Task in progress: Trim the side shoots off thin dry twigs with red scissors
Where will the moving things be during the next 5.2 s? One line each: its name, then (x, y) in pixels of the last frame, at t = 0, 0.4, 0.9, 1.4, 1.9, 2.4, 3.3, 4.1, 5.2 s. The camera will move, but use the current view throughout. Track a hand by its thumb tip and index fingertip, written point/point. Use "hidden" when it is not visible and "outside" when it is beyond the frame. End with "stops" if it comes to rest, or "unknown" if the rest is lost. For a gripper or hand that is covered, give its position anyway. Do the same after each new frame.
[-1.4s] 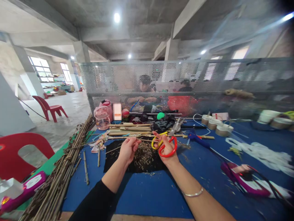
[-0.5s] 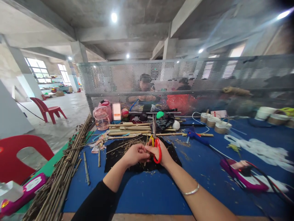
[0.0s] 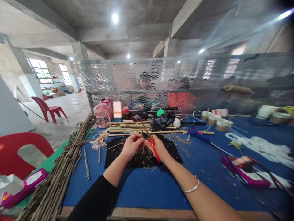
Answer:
thin dry twig: (143, 136) (141, 137) (139, 135) (143, 137) (132, 137) (141, 137) (142, 141) stops
left hand: (130, 137)/(127, 138) (128, 137)/(126, 139) (123, 132)/(124, 137) (129, 137)/(127, 136) (111, 129)/(110, 131) (126, 134)/(124, 135) (129, 140)/(128, 139) stops
right hand: (129, 141)/(132, 141) (127, 145)/(131, 142) (129, 141)/(133, 141) (129, 142)/(132, 140) (135, 144)/(137, 144) (127, 144)/(130, 140) (127, 144)/(133, 143) (125, 143)/(133, 138) (125, 146)/(129, 140)

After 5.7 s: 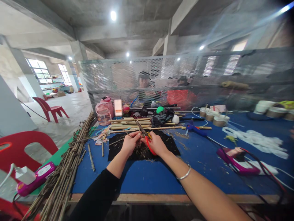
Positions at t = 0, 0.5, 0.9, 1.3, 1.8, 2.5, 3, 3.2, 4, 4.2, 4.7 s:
left hand: (126, 133)/(127, 132) (127, 133)/(128, 131) (125, 132)/(125, 130) (113, 124)/(125, 128) (124, 132)/(124, 131) (128, 134)/(129, 132) (127, 134)/(128, 131) (126, 133)/(126, 130) stops

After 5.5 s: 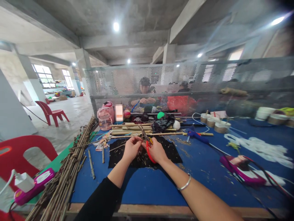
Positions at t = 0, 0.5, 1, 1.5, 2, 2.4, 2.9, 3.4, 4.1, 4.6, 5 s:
thin dry twig: (142, 141) (138, 149) (138, 153) (136, 153) (139, 149) (138, 149) (141, 157) (142, 158) (137, 151) (134, 155) (139, 154)
right hand: (128, 143)/(133, 143) (129, 145)/(133, 143) (128, 147)/(131, 143) (128, 148)/(130, 140) (128, 147)/(131, 140) (128, 146)/(132, 144) (128, 148)/(132, 142) stops

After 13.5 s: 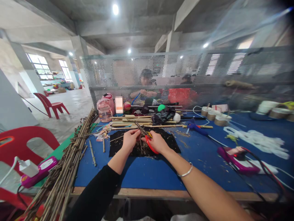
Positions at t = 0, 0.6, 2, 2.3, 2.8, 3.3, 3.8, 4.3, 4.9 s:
thin dry twig: (141, 142) (141, 142) (137, 141) (139, 139) (142, 140) (141, 140) (139, 137) stops

